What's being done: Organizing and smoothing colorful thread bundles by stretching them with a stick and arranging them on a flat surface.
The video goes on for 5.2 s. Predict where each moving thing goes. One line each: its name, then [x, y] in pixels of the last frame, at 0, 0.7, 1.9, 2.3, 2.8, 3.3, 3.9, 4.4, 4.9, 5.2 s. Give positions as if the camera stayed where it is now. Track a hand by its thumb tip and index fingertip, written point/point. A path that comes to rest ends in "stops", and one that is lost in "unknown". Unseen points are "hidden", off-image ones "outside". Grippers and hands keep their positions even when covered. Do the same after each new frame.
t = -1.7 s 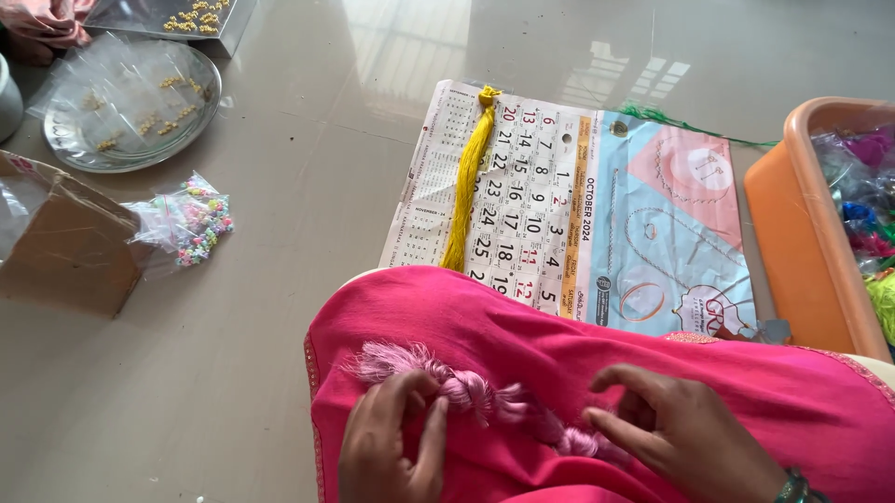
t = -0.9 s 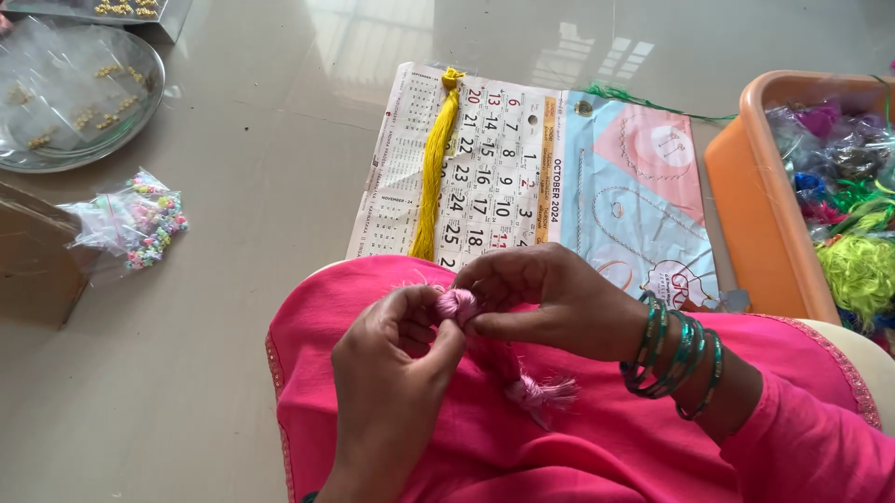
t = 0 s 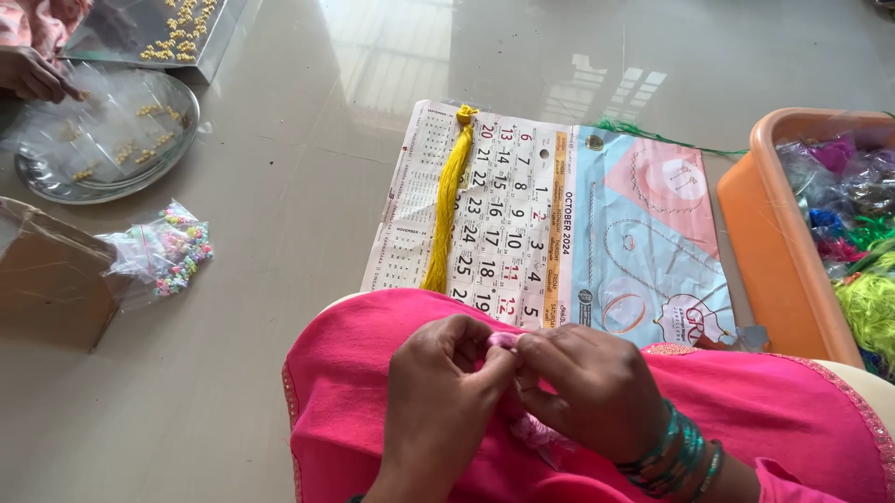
pink thread bundle: [515, 377] [554, 365] [522, 342] [540, 330] [527, 317] [625, 182] [684, 120] [625, 147] [735, 141] [757, 140]
left hand: [505, 345]/[498, 349] [558, 347]/[543, 348] [494, 315]/[510, 315] [495, 324]/[512, 325] [531, 295]/[540, 297] [530, 238]/[537, 225] [590, 220]/[567, 131] [628, 141]/[624, 123] [580, 270]/[545, 209] [615, 230]/[578, 120]
right hand: [521, 376]/[522, 340] [566, 379]/[569, 332] [545, 387]/[529, 362] [625, 292]/[596, 277] [512, 389]/[503, 301] [760, 116]/[722, 91] [718, 93]/[718, 87] [693, 77]/[735, 104] [815, 56]/[820, 69] [790, 113]/[775, 83]

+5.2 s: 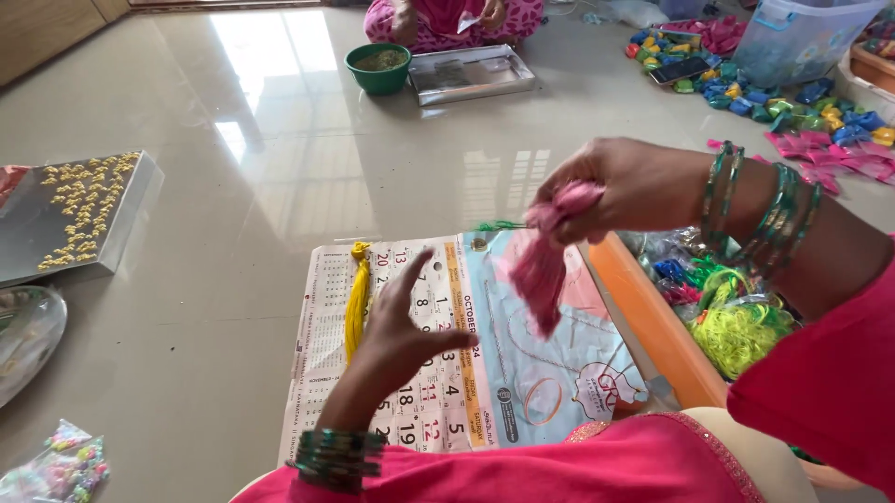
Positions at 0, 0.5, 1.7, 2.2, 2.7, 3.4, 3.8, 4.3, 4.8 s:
pink thread bundle: [545, 251] [520, 242] [507, 299] [535, 286] [555, 324] [597, 387] [581, 368] [548, 347] [476, 334]
left hand: [473, 346]/[419, 253] [528, 262]/[536, 254] [485, 334]/[489, 318] [478, 405]/[421, 325] [556, 338]/[568, 335] [579, 406]/[589, 405] [586, 393]/[563, 367] [552, 339]/[534, 243] [483, 359]/[492, 368]
right hand: [556, 229]/[542, 205] [535, 248]/[503, 229] [539, 236]/[542, 222] [549, 251]/[535, 232] [565, 352]/[539, 328] [645, 436]/[578, 338] [601, 363]/[575, 351] [569, 314]/[540, 324] [507, 262]/[484, 265]

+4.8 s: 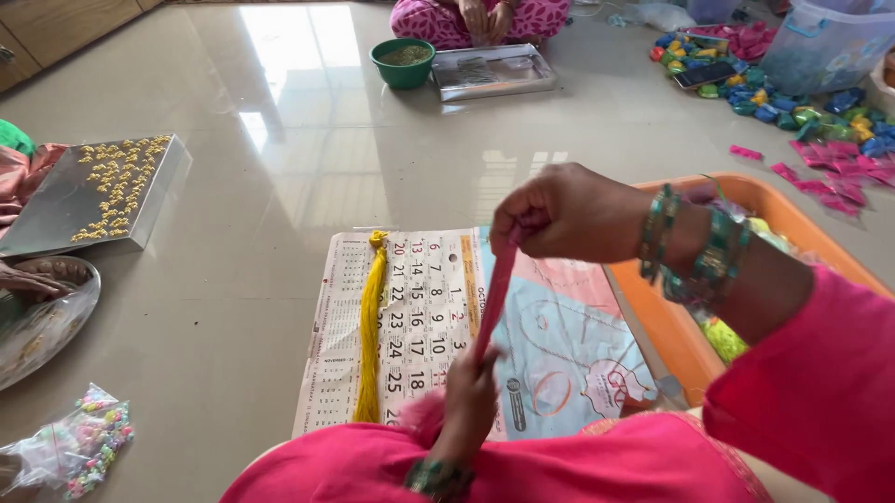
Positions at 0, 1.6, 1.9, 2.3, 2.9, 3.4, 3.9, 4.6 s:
pink thread bundle: [489, 319] [392, 331] stops
olive-gold thread bundle: [721, 235] [721, 235] [721, 235] [721, 235] [694, 245] [576, 280] [458, 391] [478, 400]
small clear plastic bag: [722, 233] [722, 233] [722, 233] [722, 233] [694, 242] [569, 273] [456, 373] [486, 394]
neon yellow-green thread clump: [726, 340] [726, 340] [760, 330] [826, 406] [827, 418] [828, 429] stops
right hand: [523, 248]/[501, 250] [878, 272]/[873, 270] [752, 336]/[783, 291] [817, 375]/[824, 362] [687, 257]/[694, 237] [625, 285]/[598, 287] [581, 337]/[563, 328] [513, 416]/[508, 405]

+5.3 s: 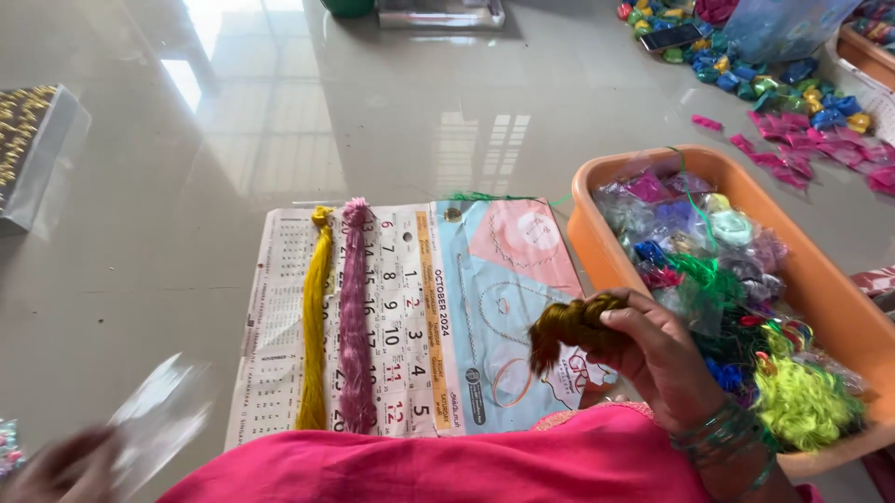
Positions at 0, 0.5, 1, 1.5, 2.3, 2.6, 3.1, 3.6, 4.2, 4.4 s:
olive-gold thread bundle: [576, 326] [531, 339] [430, 400] [444, 411] [412, 458] [403, 466] [385, 457] [445, 462] [462, 456] [452, 443]
right hand: [614, 311]/[597, 301] [572, 320]/[556, 308] [495, 351]/[469, 333] [530, 348]/[509, 321] [493, 436]/[491, 410] [486, 429]/[468, 389] [461, 445]/[455, 400] [496, 420]/[492, 390] [518, 388]/[488, 375] [519, 371]/[487, 369]

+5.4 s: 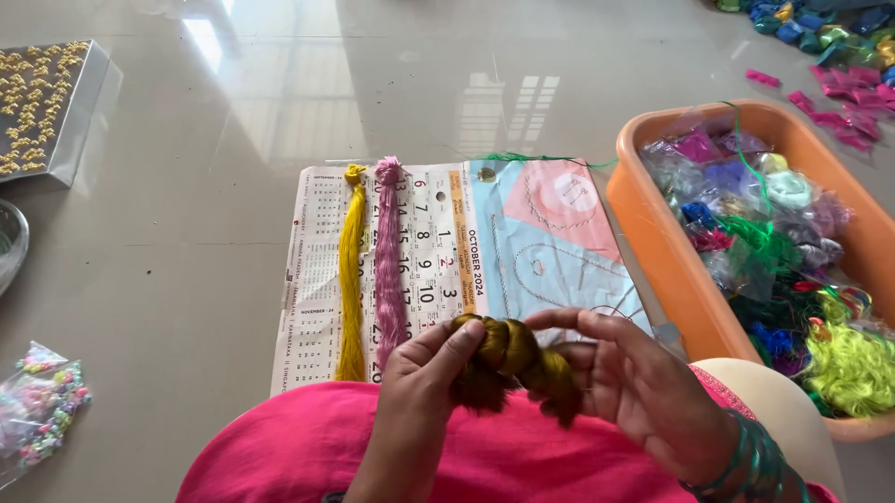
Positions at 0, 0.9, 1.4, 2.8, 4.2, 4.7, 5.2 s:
olive-gold thread bundle: [515, 359] [511, 379] [531, 367] [514, 386] [517, 413] [515, 400] [512, 395]
left hand: [471, 330]/[496, 333] [468, 337]/[497, 366] [515, 377]/[496, 338] [501, 383]/[478, 374] [492, 402]/[485, 375] [494, 401]/[483, 374] [490, 396]/[493, 394]
right hand: [591, 322]/[528, 324] [537, 397]/[525, 343] [541, 384]/[534, 341] [524, 413]/[539, 374] [570, 432]/[559, 384] [541, 464]/[525, 387] [534, 459]/[535, 413]

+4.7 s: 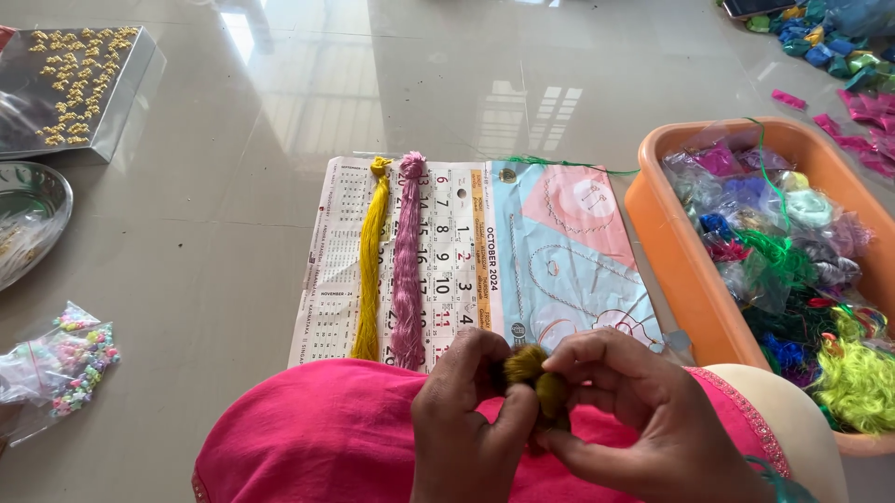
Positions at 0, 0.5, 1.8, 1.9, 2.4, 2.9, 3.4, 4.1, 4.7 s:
olive-gold thread bundle: [538, 384] [535, 380] [561, 410] [557, 401] [546, 398] [535, 415] [529, 410] [550, 392] [541, 396]
left hand: [518, 383]/[508, 357] [513, 380]/[516, 378] [519, 423]/[523, 392] [514, 423]/[512, 392] [514, 407]/[517, 395] [532, 442]/[518, 416] [527, 414]/[520, 407] [534, 408]/[543, 415] [534, 439]/[521, 405]
right hand: [561, 447]/[549, 373] [553, 443]/[558, 398] [574, 457]/[557, 390] [578, 452]/[571, 385] [571, 437]/[578, 399] [568, 464]/[544, 410] [544, 478]/[549, 426] [585, 459]/[569, 418] [587, 471]/[575, 450]

